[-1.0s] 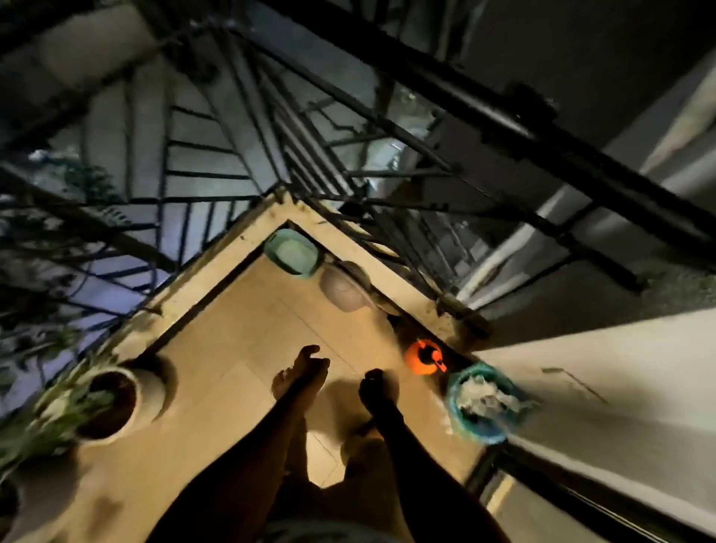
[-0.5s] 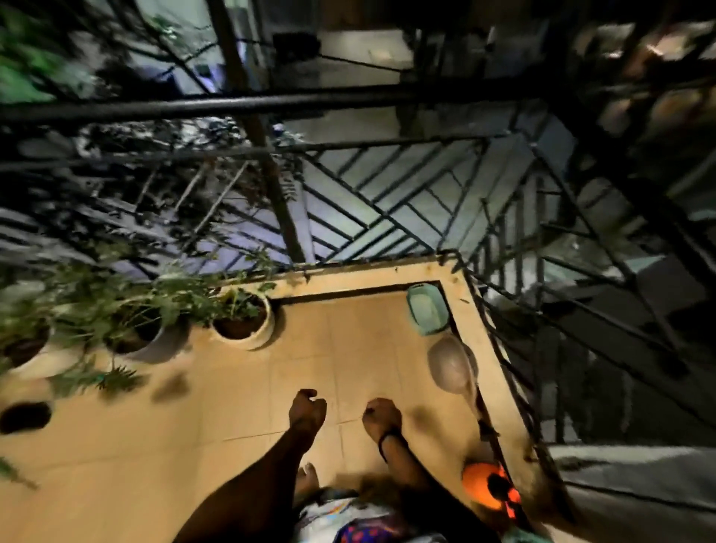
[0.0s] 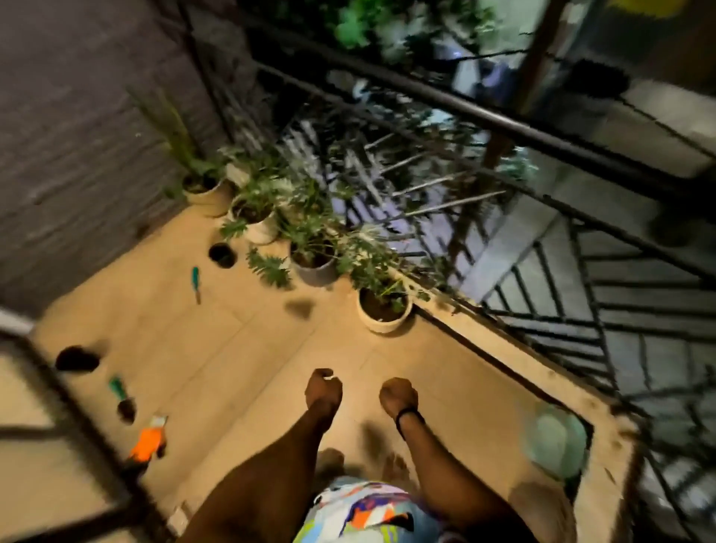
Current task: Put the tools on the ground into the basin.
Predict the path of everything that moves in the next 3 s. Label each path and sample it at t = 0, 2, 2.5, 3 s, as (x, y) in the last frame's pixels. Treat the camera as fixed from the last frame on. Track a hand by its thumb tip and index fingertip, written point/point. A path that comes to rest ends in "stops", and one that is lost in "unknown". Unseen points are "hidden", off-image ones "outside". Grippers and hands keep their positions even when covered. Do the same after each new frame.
teal-handled hand rake: hidden (217, 225) (234, 245) (248, 262)

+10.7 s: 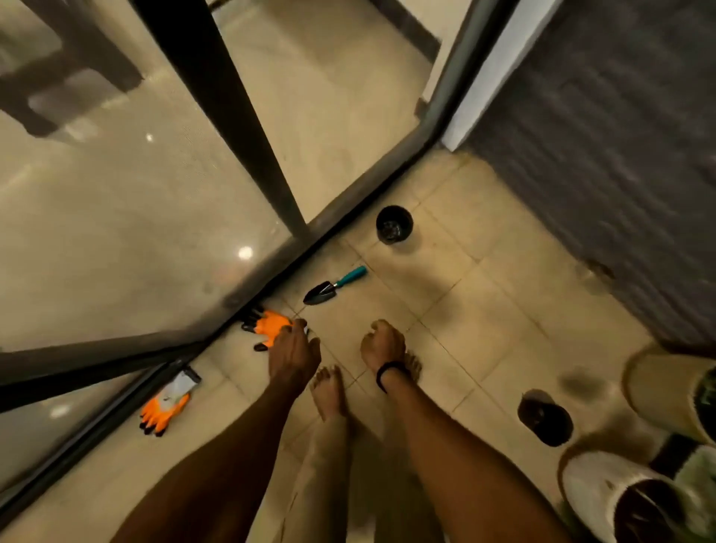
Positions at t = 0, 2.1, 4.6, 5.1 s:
teal-handled trowel: (333, 287) outside outside outside
left hand: (316, 342)/(302, 327) outside unknown
right hand: (373, 337)/(373, 326) outside unknown

